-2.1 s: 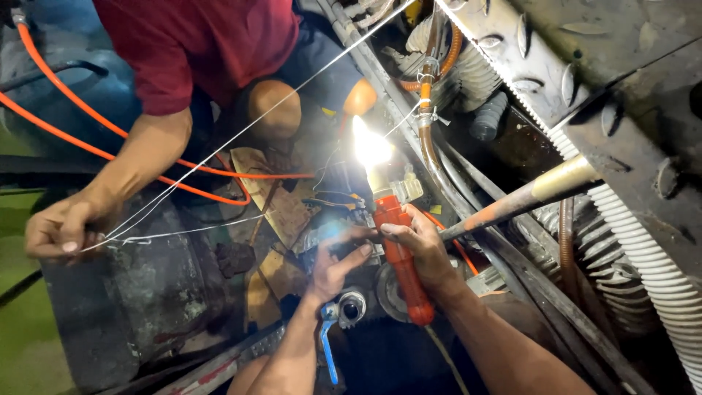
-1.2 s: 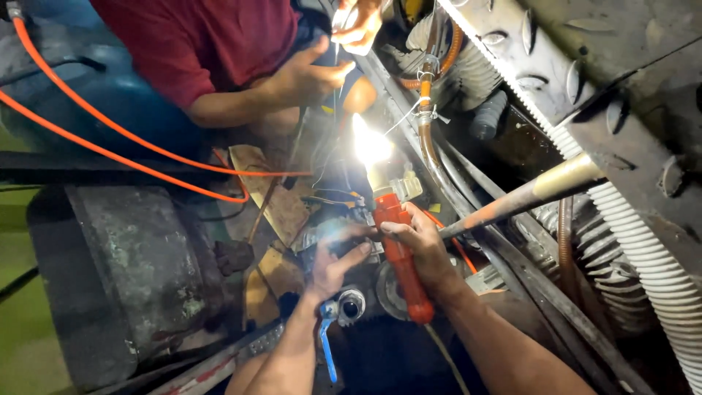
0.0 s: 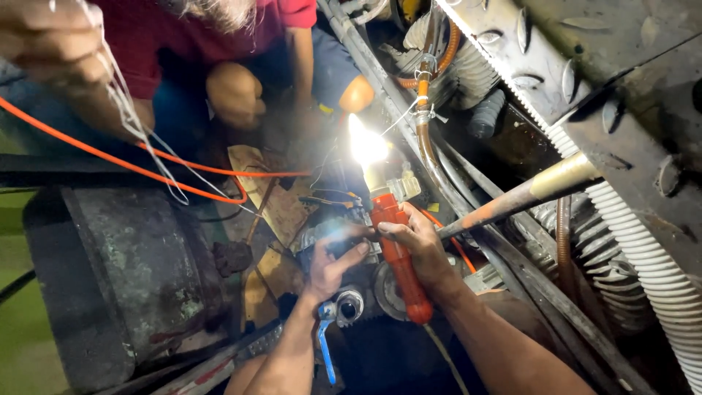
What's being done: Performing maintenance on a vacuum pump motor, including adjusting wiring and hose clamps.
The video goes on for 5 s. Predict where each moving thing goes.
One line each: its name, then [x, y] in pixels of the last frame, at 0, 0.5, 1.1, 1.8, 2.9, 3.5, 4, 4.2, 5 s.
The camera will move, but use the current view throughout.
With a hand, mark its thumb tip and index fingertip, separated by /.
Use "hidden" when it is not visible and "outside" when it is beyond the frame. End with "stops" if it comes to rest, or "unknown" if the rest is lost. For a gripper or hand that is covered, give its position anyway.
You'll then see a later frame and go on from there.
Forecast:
work lamp with red handle: [391, 223] [391, 221] [390, 223] [388, 225] [392, 222] [390, 223] [400, 224] [401, 223] [421, 201]
right hand: [379, 222]/[386, 222] [377, 222]/[382, 220] [376, 223]/[381, 223] [375, 222]/[381, 222] [378, 221]/[384, 220] [379, 227]/[380, 220] [401, 226]/[389, 214] [402, 223]/[389, 212] [420, 202]/[409, 193]

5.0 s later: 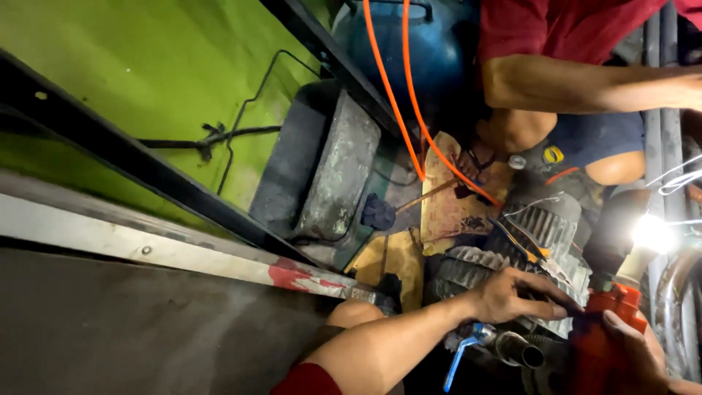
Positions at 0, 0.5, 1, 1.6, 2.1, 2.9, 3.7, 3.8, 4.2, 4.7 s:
work lamp with red handle: [609, 318] [608, 332] [609, 329] [619, 328] [616, 329] [621, 329] [609, 326] stops
left hand: [554, 317]/[567, 309] [555, 328]/[562, 318] [559, 326]/[559, 318] [564, 325]/[555, 318] [564, 324]/[562, 318] [565, 327]/[559, 319] [561, 322]/[565, 314] stops
right hand: [610, 318]/[599, 300] [600, 324]/[596, 315] [601, 318]/[597, 318] [605, 315]/[598, 316] [603, 316]/[599, 319] [605, 316]/[601, 319] [599, 316]/[596, 317] stops

